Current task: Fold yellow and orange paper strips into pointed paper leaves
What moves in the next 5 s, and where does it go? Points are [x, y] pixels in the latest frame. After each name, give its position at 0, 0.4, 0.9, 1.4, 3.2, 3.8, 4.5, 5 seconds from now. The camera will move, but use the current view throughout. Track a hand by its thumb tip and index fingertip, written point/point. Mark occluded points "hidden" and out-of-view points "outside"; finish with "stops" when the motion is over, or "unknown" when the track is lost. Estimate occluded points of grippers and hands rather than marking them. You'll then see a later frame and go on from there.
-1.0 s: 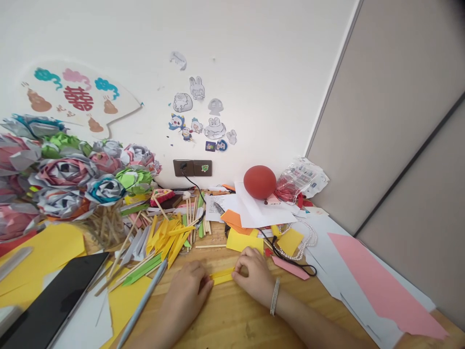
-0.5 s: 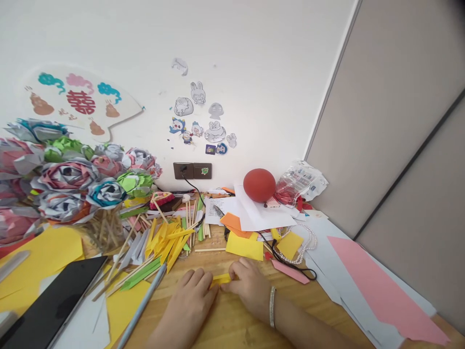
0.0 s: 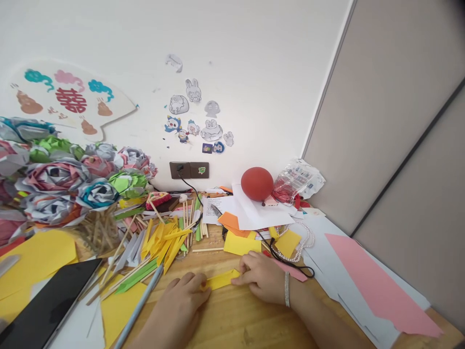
folded yellow paper strip: [221, 280] [220, 281] [220, 279] [220, 282] hidden [175, 251] stops
yellow paper piece: [243, 244] [243, 244] [243, 244] [243, 244] [240, 245] [241, 244] [237, 261] [222, 299]
left hand: [196, 300]/[212, 301] [205, 292]/[216, 288] [206, 278]/[205, 289] [207, 281]/[207, 284] unknown
right hand: [245, 277]/[231, 285] [234, 290]/[226, 284] [231, 273]/[233, 277] [228, 279]/[230, 276] [245, 252]/[242, 248] [251, 244]/[248, 252] [248, 253]/[243, 258] [226, 299]/[223, 302]

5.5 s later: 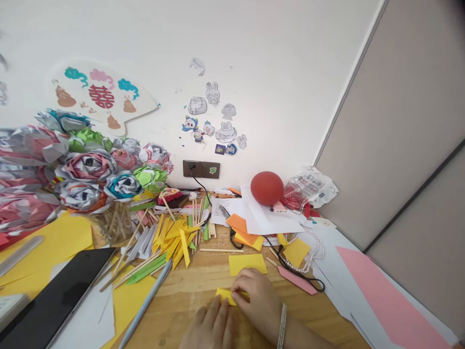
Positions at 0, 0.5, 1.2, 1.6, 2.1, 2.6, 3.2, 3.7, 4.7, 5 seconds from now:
left hand: [226, 325]/[231, 316] [227, 326]/[232, 315] [227, 325]/[233, 314] [228, 326]/[234, 310] [229, 325]/[232, 310] [224, 323]/[230, 310] [209, 299]/[221, 300] [230, 313]/[230, 319] [235, 315]/[231, 325] [228, 312]/[226, 328]
right hand: [235, 293]/[232, 297] [237, 290]/[233, 294] [236, 291]/[232, 292] [232, 295]/[230, 298] [247, 308]/[248, 312] [270, 298]/[274, 298] [265, 279]/[259, 277] [238, 311]/[233, 312] [242, 312]/[241, 315] [244, 319]/[238, 316]

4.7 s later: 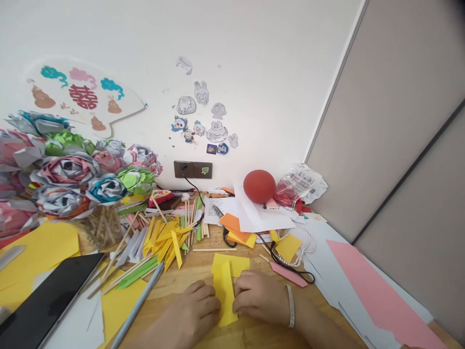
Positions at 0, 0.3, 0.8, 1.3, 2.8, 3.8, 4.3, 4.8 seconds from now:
yellow paper piece: [225, 291] [225, 291] [225, 290] [225, 291] [225, 288] [225, 287] [221, 306] [222, 286]
left hand: [226, 312]/[223, 322] [220, 310]/[218, 326] [214, 310]/[220, 326] [217, 313]/[220, 325] [219, 302]/[219, 305] [218, 298]/[215, 302] [211, 288]/[223, 284] [218, 288]/[216, 291]
right hand: [235, 309]/[234, 312] [237, 316]/[231, 313] [236, 313]/[229, 310] [230, 320]/[231, 314] [228, 332]/[225, 328] [233, 330]/[227, 332] [231, 324]/[236, 323] [226, 300]/[229, 308]

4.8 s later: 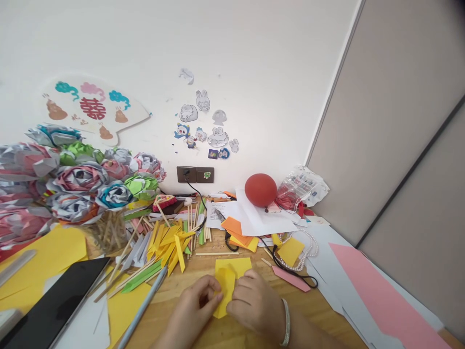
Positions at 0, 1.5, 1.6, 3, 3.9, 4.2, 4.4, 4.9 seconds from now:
yellow paper piece: [225, 290] [225, 297] [225, 297] [223, 296] [222, 280] stops
left hand: [220, 292]/[219, 295] [223, 311]/[221, 315] [224, 309]/[220, 314] [214, 297]/[209, 302] [204, 286]/[211, 288] [209, 289]/[209, 302] [210, 290]/[211, 301] [206, 285]/[206, 291]
right hand: [228, 304]/[232, 313] [227, 312]/[230, 307] [227, 309]/[231, 307] [235, 333]/[229, 334] [240, 292]/[241, 286] [237, 289]/[239, 288] [236, 290]/[239, 289] [237, 284]/[239, 286]

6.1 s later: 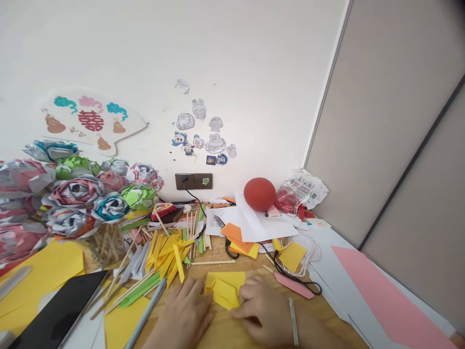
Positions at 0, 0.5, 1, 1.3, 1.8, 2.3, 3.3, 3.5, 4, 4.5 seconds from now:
yellow paper piece: [226, 295] [225, 308] [221, 313] [220, 314] [222, 294] [221, 293] [222, 290] stops
yellow paper rectangle: [230, 279] [236, 297] [245, 263] stops
left hand: [207, 310]/[214, 301] [218, 321]/[220, 300] [214, 328]/[234, 306] [207, 317]/[222, 285] [204, 302]/[210, 310] [205, 299]/[205, 312] [209, 292]/[205, 304] [208, 294]/[204, 303] [212, 298]/[213, 302] [208, 290]/[209, 302]
right hand: [240, 319]/[232, 320] [241, 297]/[229, 292] [239, 306]/[225, 298] [240, 308]/[228, 305] [238, 301]/[231, 298] [236, 293]/[235, 296] [224, 293]/[223, 290] [239, 293]/[229, 298] [233, 298]/[227, 297] [231, 293]/[231, 293]

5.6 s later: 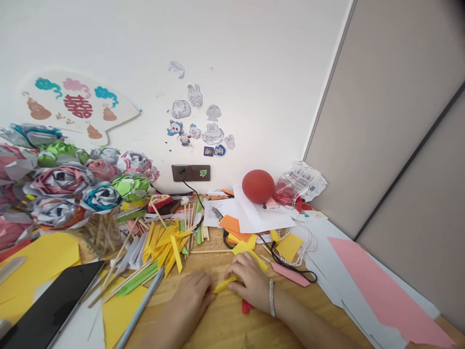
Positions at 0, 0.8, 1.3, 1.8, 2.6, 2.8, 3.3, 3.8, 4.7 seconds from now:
yellow paper piece: [224, 284] [220, 290] [222, 287] [172, 246] [203, 257] stops
yellow paper rectangle: [248, 254] [248, 254] [248, 254] [243, 248] [223, 277] [225, 293] [223, 286] [222, 284] [219, 290]
left hand: [209, 293]/[209, 298] [213, 291]/[209, 303] [210, 289]/[201, 307] [172, 258]/[172, 252] [201, 287]/[217, 276] [213, 295]/[221, 287] [212, 296]/[219, 290] [205, 294]/[220, 287] [213, 284]/[213, 279]
right hand: [228, 288]/[227, 280] [223, 291]/[227, 293] [232, 287]/[230, 287] [241, 269]/[233, 260] [232, 289]/[220, 277] [227, 326]/[216, 287] [230, 302]/[223, 277] [231, 283]/[223, 282] [225, 308]/[221, 282]

